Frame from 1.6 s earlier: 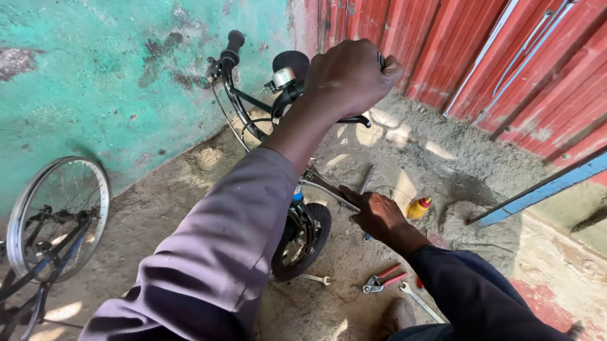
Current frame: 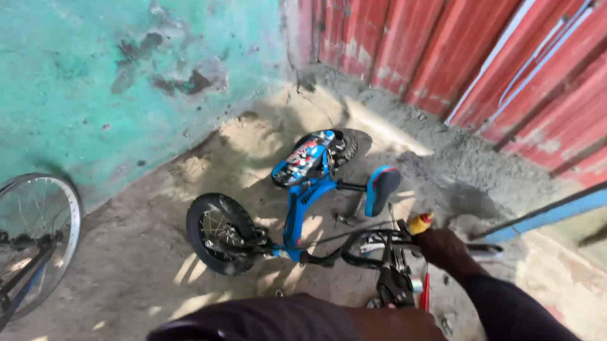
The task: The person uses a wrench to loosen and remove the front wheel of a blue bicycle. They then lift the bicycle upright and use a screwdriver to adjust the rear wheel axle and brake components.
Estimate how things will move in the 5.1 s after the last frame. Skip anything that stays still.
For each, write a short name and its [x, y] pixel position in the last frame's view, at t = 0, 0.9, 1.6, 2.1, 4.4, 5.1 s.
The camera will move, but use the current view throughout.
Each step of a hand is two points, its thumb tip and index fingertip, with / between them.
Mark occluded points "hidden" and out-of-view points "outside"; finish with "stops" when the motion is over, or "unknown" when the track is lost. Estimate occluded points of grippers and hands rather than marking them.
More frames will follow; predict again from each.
small blue bicycle: [302, 201] [313, 171] [315, 199] [301, 142] [290, 186] [307, 200]
large adjustable wrench: [432, 247] [398, 211] [385, 225] [373, 228] hidden [471, 268]
left hand: outside [412, 95]/[379, 121] [435, 92]/[404, 111] [476, 95]/[447, 106] [455, 338]/[462, 325] outside
right hand: [424, 240]/[419, 242] [398, 211]/[399, 210] [407, 248]/[391, 211] [372, 246]/[371, 208] unknown

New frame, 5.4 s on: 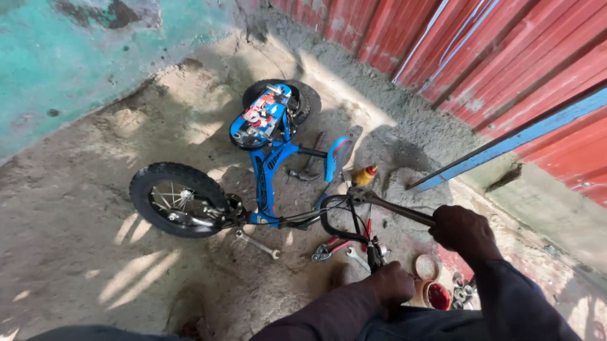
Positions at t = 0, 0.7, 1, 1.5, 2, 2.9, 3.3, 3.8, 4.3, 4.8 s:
small blue bicycle: [265, 169] [267, 176] [267, 176] [267, 176] [267, 176] [267, 176] [268, 178] [271, 183] [275, 186] [273, 191]
large adjustable wrench: [414, 215] [389, 231] [384, 229] [334, 282] [314, 273] [301, 279] [306, 282] [300, 292] [316, 292] [328, 280]
left hand: [403, 293]/[400, 293] [426, 273]/[423, 272] [338, 253]/[341, 258] [298, 246]/[310, 250] [299, 238]/[306, 238] [199, 203]/[192, 233] [229, 193]/[185, 233] [235, 209]/[195, 240] [237, 213]/[219, 241] [237, 224]/[201, 254]
right hand: [436, 232]/[442, 228] [419, 245]/[421, 235] [404, 249]/[425, 241] [346, 307]/[354, 302] [323, 290]/[324, 285] [307, 318]/[316, 290] [310, 302]/[313, 298] [301, 323]/[304, 321] [318, 310]/[320, 312] [332, 285]/[337, 291]

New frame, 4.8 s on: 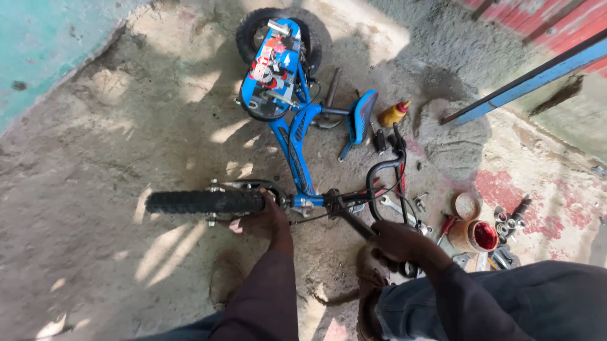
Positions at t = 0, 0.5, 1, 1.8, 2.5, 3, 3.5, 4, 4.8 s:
large adjustable wrench: [366, 232] [376, 207] [371, 225] [373, 233] [360, 235] [364, 245] [347, 254] [343, 248] [344, 254]
left hand: [258, 186]/[225, 222] [267, 182]/[238, 210] [264, 195]/[235, 218] [271, 193]/[233, 233] [274, 194]/[248, 210] [263, 204]/[252, 205] [246, 206]/[239, 196] [263, 179]/[238, 211] [259, 186]/[234, 213]
right hand: [372, 237]/[377, 242] [381, 213]/[385, 220] [370, 236]/[373, 236] [377, 240]/[379, 261] [365, 255]/[372, 267] [369, 267]/[367, 275] [345, 289]/[356, 280] [345, 275]/[348, 279] [336, 227]/[329, 242]

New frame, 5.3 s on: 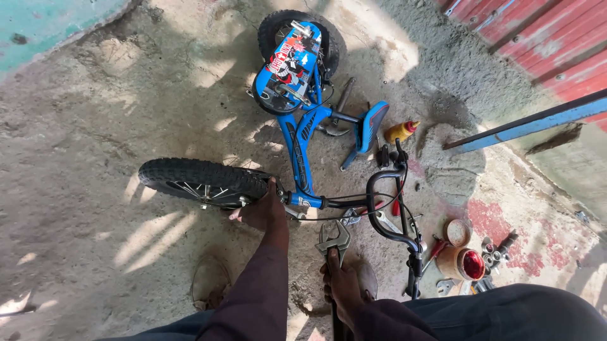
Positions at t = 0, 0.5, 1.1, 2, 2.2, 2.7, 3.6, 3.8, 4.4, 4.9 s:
large adjustable wrench: [337, 279] [331, 280] [328, 281] [340, 270] [337, 270] [339, 267] [337, 274] [338, 274] [339, 271] [340, 269]
left hand: [272, 178]/[228, 218] [267, 176]/[233, 208] [271, 177]/[229, 217] [272, 178]/[229, 218] [271, 178]/[231, 214] [270, 179]/[227, 220] [270, 178]/[228, 219] [270, 177]/[228, 219] [270, 179]/[228, 219] [260, 187]/[228, 213]
right hand: [333, 249]/[324, 273] [328, 253]/[317, 274] [326, 254]/[314, 274] [335, 247]/[336, 247] [333, 243]/[335, 249] [336, 237]/[333, 239] [334, 238]/[323, 259] [335, 238]/[323, 260] [333, 239]/[328, 254] [331, 236]/[332, 242]

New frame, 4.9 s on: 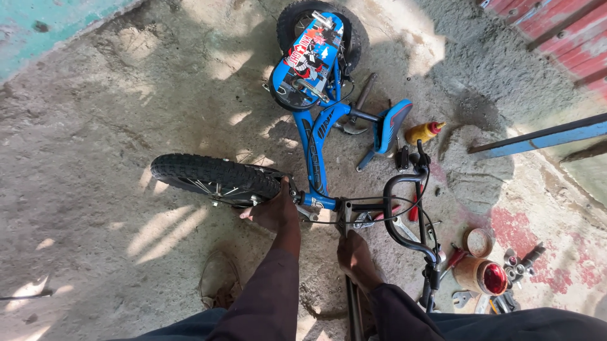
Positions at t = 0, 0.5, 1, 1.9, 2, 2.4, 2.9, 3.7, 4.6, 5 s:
large adjustable wrench: [350, 273] [352, 275] [351, 274] [348, 274] [346, 272] [353, 275] [341, 274] [343, 278] [345, 286] [345, 287]
left hand: [272, 185]/[239, 210] [243, 215]/[236, 210] [253, 203]/[241, 207] [281, 177]/[239, 210] [279, 176]/[239, 210] [252, 197]/[244, 212] [254, 201]/[247, 203] [288, 180]/[248, 215] [282, 175]/[237, 218] [282, 175]/[237, 217]
right hand: [343, 239]/[343, 244] [344, 239]/[348, 247] [343, 245]/[344, 253] [344, 245]/[342, 250] [340, 247]/[340, 252] [346, 245]/[346, 251] [337, 245]/[339, 244] [335, 246]/[344, 237] [345, 253]/[339, 282] [340, 250]/[340, 283]

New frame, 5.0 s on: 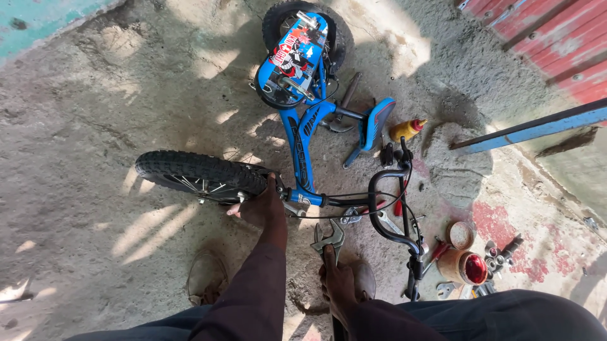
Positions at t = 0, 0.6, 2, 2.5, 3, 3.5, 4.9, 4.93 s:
small blue bicycle: [300, 136] [301, 136] [302, 138] [309, 139] [299, 132] [300, 121] stops
large adjustable wrench: [333, 279] [335, 277] [331, 259] [328, 258] [313, 255] [318, 254] [319, 239] [318, 241]
left hand: [271, 172]/[227, 213] [269, 173]/[227, 212] [270, 180]/[246, 192] [258, 170]/[230, 162] [232, 157]/[215, 151] [241, 135]/[222, 132] [191, 162]/[183, 169] [190, 162]/[185, 175]
right hand: [329, 244]/[328, 276] [329, 256]/[329, 262] [327, 267]/[327, 272] [322, 263]/[320, 268] [310, 268]/[308, 276] [308, 256]/[313, 257] [322, 247]/[301, 258] [321, 247]/[301, 261]

